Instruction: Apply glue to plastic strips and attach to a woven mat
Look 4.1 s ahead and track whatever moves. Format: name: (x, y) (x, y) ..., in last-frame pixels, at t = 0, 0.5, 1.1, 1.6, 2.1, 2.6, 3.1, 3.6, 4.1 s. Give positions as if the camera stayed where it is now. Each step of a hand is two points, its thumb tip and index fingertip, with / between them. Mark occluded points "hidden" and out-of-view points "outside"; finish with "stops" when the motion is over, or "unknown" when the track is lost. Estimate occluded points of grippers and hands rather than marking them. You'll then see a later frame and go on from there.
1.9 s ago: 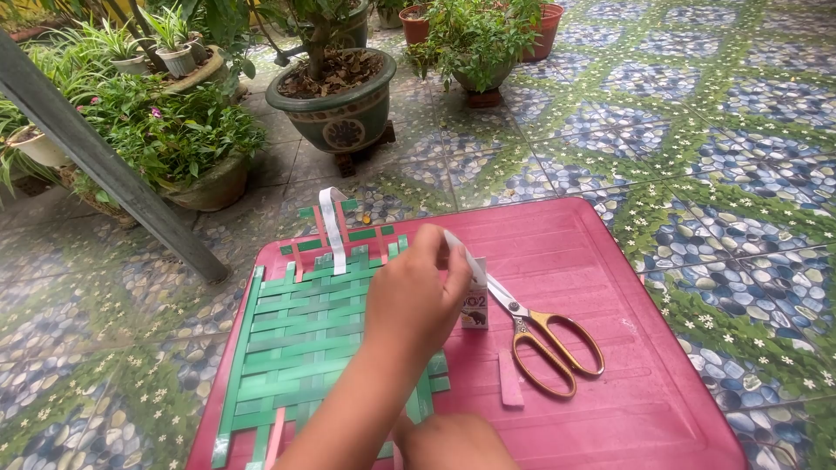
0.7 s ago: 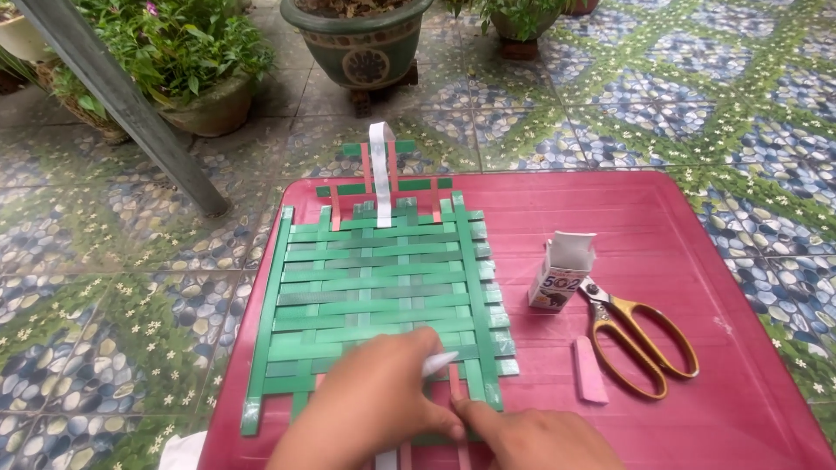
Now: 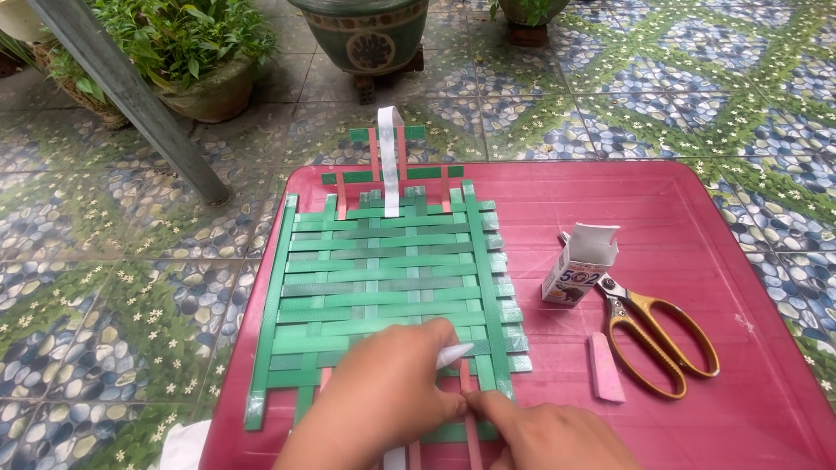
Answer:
small white glue bottle: (445, 356) (415, 318) (419, 331) (434, 420) (437, 419) (434, 414) (435, 413) (434, 405) (438, 398)
translucent pointed glue cap: (464, 349) (432, 296) (436, 289) (454, 421) (455, 421) (451, 414) (455, 414) (456, 399) (468, 387)
short pink plastic strip: (470, 411) (467, 418) (458, 419) (457, 426) (455, 427) (455, 426) (455, 436) (457, 434) (457, 444)
left hand: (465, 409)/(437, 368) (448, 309)/(432, 334) (432, 305)/(451, 318) (427, 458)/(463, 417) (436, 453)/(462, 418) (442, 449)/(455, 407) (426, 452)/(452, 439) (420, 445)/(423, 449) (443, 436)/(434, 432)
right hand: (478, 469)/(471, 409) (508, 460)/(464, 394) (483, 440)/(459, 394) (495, 437)/(463, 393) (488, 435)/(463, 394) (465, 432)/(458, 387) (450, 423)/(445, 404) (460, 403)/(455, 392) (447, 422)/(437, 386)

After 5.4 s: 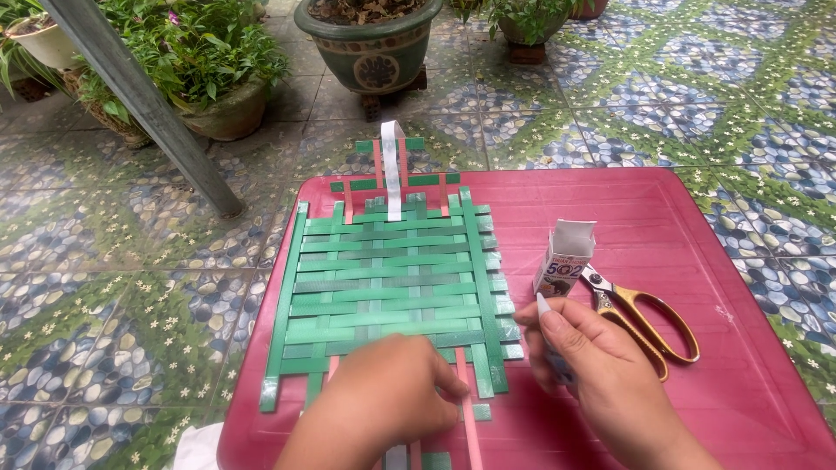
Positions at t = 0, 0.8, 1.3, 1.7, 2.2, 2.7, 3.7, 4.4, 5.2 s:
small white glue bottle: (556, 350) (554, 365) (576, 357) (568, 342) (562, 344) (553, 348) (565, 343) (575, 351) (584, 362)
translucent pointed glue cap: (542, 304) (541, 312) (563, 308) (558, 307) (555, 314) (544, 316) (545, 300) (565, 302) (575, 311)
right hand: (546, 315)/(514, 323) (559, 315)/(521, 331) (573, 309)/(541, 339) (573, 301)/(535, 327) (562, 306)/(528, 331) (554, 309)/(511, 316) (565, 298)/(532, 342) (594, 288)/(559, 351) (601, 304)/(554, 338)

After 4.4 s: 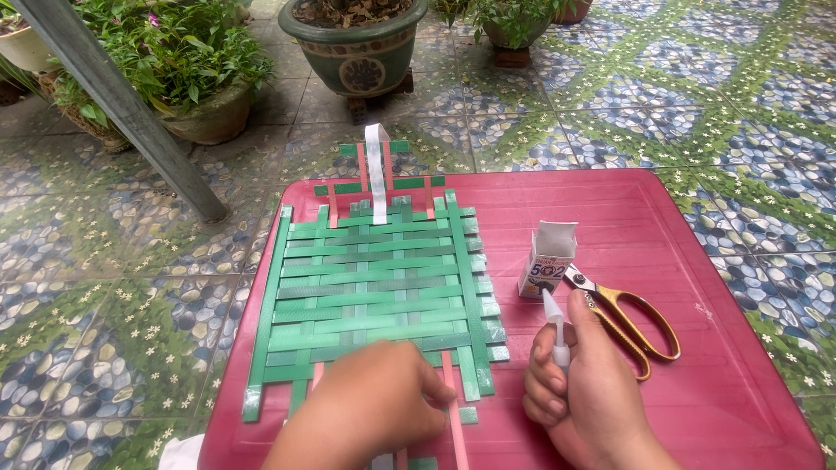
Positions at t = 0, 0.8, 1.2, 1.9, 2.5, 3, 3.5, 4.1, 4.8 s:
small white glue bottle: (560, 352) (568, 364) (567, 360) (565, 358) (566, 359) (546, 348) (524, 366) (565, 342) (519, 367)
translucent pointed glue cap: (550, 304) (559, 313) (559, 305) (557, 301) hidden hidden hidden hidden (556, 338)
left hand: (427, 413)/(452, 409) (425, 413)/(452, 409) (429, 414)/(453, 408) (428, 415)/(452, 411) (431, 418)/(453, 414) (425, 419)/(455, 414) (431, 418)/(451, 421) (425, 436)/(457, 422) (435, 429)/(464, 413)
right hand: (577, 289)/(544, 353) (585, 305)/(540, 341) (578, 307)/(518, 303) (578, 301)/(517, 309) (576, 300)/(516, 295) (548, 350)/(509, 345) (516, 378)/(493, 327) (555, 367)/(556, 332) (506, 388)/(500, 363)

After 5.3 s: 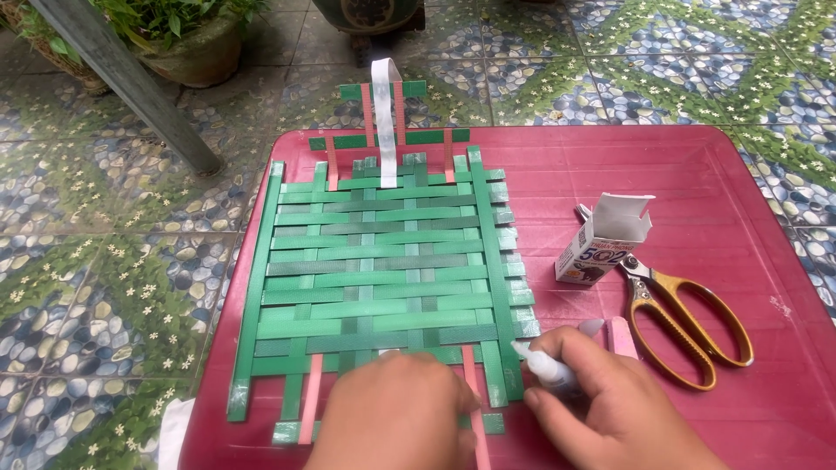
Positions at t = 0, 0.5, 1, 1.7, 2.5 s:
small white glue bottle: (550, 372) (542, 376) (538, 377) (526, 354) (511, 352)
short pink plastic strip: (475, 410) (479, 412) (473, 404) (475, 389) (474, 384)
left hand: (457, 442)/(479, 416) (441, 454)/(486, 431) (471, 423)/(461, 432) (478, 427)/(468, 422) (479, 435)/(467, 428)
right hand: (534, 393)/(534, 377) (534, 405)/(530, 379) (535, 400)/(523, 375) (528, 375)/(499, 347) (508, 367)/(476, 345)

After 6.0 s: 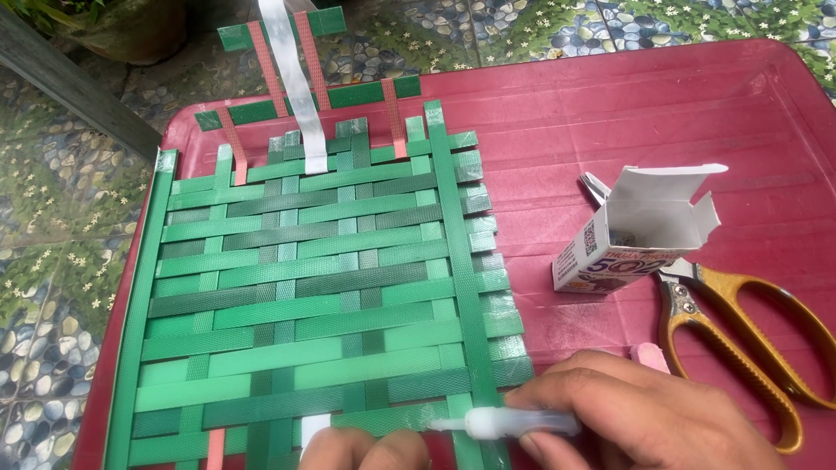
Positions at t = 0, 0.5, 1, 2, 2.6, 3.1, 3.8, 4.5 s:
small white glue bottle: (512, 422) (511, 422) (527, 412) (557, 373) (534, 366) (527, 358) stops
short pink plastic strip: hidden hidden hidden (358, 316) (380, 331) (375, 330) (378, 327) (379, 325)
right hand: (523, 434)/(518, 399) (527, 435)/(518, 398) (543, 421)/(529, 398) (565, 394)/(554, 373) (545, 380)/(528, 365) (539, 371)/(522, 350) stops

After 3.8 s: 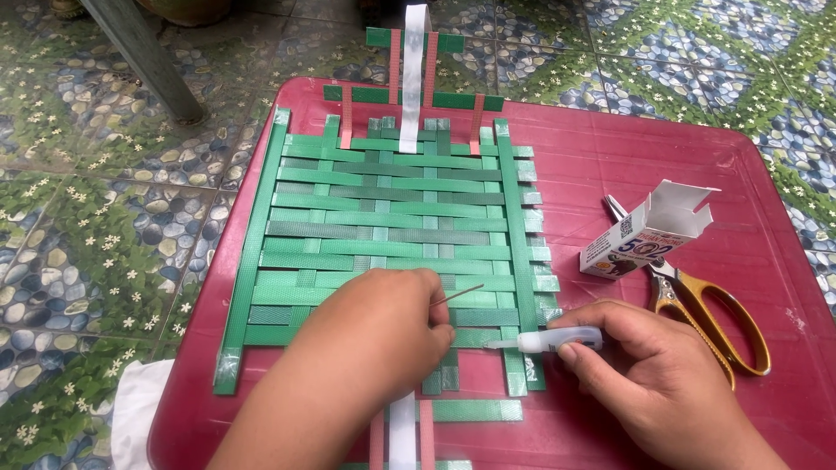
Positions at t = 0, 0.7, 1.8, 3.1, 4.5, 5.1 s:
small white glue bottle: (555, 339) (556, 340) (553, 336) (560, 384) (564, 384) (564, 392)
left hand: (428, 328)/(433, 340) (426, 328)/(433, 342) (428, 328)/(436, 340) (454, 360)/(442, 330) (453, 398)/(445, 326) (455, 398)/(447, 326)
right hand: (566, 352)/(552, 334) (567, 351)/(552, 333) (560, 346)/(548, 332) (566, 395)/(549, 373) (572, 392)/(557, 379) (573, 400)/(554, 381)

